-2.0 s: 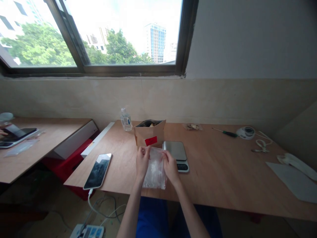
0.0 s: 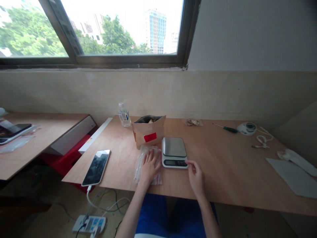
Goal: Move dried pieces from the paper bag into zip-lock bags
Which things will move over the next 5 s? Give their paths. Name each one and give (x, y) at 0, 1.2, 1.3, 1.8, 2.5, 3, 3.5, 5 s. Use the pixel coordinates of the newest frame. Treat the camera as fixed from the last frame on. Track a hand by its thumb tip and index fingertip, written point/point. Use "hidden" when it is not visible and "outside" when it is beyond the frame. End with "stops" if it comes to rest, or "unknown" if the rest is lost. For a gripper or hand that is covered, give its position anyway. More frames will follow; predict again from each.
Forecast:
stack of clear zip-lock bags: (148, 166) (132, 161) (132, 161) (145, 162) stops
left hand: (159, 161)/(159, 152) (142, 154)/(143, 146) (142, 153)/(144, 146) (137, 145)/(142, 143) (151, 112)/(153, 113) (150, 119)/(153, 121) (152, 123)/(153, 122) (148, 126)/(153, 126)

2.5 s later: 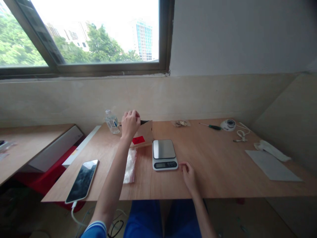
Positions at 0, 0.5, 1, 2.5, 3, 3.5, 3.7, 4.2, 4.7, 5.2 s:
tan dried slice: hidden hidden hidden hidden hidden hidden hidden (158, 131) (169, 153) (166, 146)
dark round dried piece: hidden hidden hidden hidden hidden hidden (136, 117) (145, 132) (158, 155) (158, 151)
left hand: (137, 118)/(139, 118) (137, 125)/(141, 127) (140, 128)/(141, 128) (136, 131)/(141, 131) (136, 132)/(140, 132) (139, 125)/(140, 126) (142, 119)/(141, 120) (155, 130)/(154, 130) (166, 150)/(167, 151) (157, 147)/(158, 144)
right hand: (183, 165)/(180, 166) (184, 165)/(180, 166) (184, 165)/(180, 166) (183, 165)/(179, 166) (183, 165)/(179, 166) (183, 165)/(179, 166) (183, 165)/(179, 166) (183, 164)/(179, 166) (169, 154)/(169, 149) (166, 145)/(166, 142)

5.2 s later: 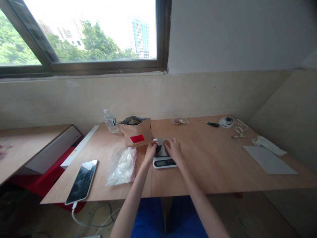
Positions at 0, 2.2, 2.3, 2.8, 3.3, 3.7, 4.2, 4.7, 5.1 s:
bunch of pale and brown dried slices: hidden hidden hidden hidden (137, 124) (139, 115) (169, 149) stops
right hand: (166, 143)/(166, 140) (187, 153)/(186, 151) (187, 153)/(186, 151) (187, 152)/(185, 151) (186, 152)/(184, 151) (187, 152)/(184, 151) (171, 151)/(172, 143) (174, 151)/(175, 149) (177, 147)/(176, 147)

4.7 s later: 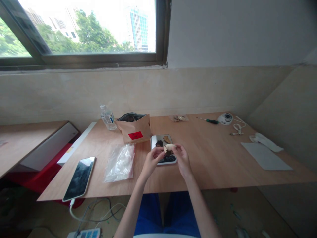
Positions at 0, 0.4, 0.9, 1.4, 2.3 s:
left hand: (165, 153)/(165, 151) (163, 153)/(162, 150) (156, 152)/(157, 149) (155, 149)/(156, 146) (127, 154)/(129, 150)
right hand: (173, 148)/(174, 146) (175, 144)/(175, 144) (173, 145)/(174, 144) (173, 145)/(174, 144) (181, 152)/(178, 151)

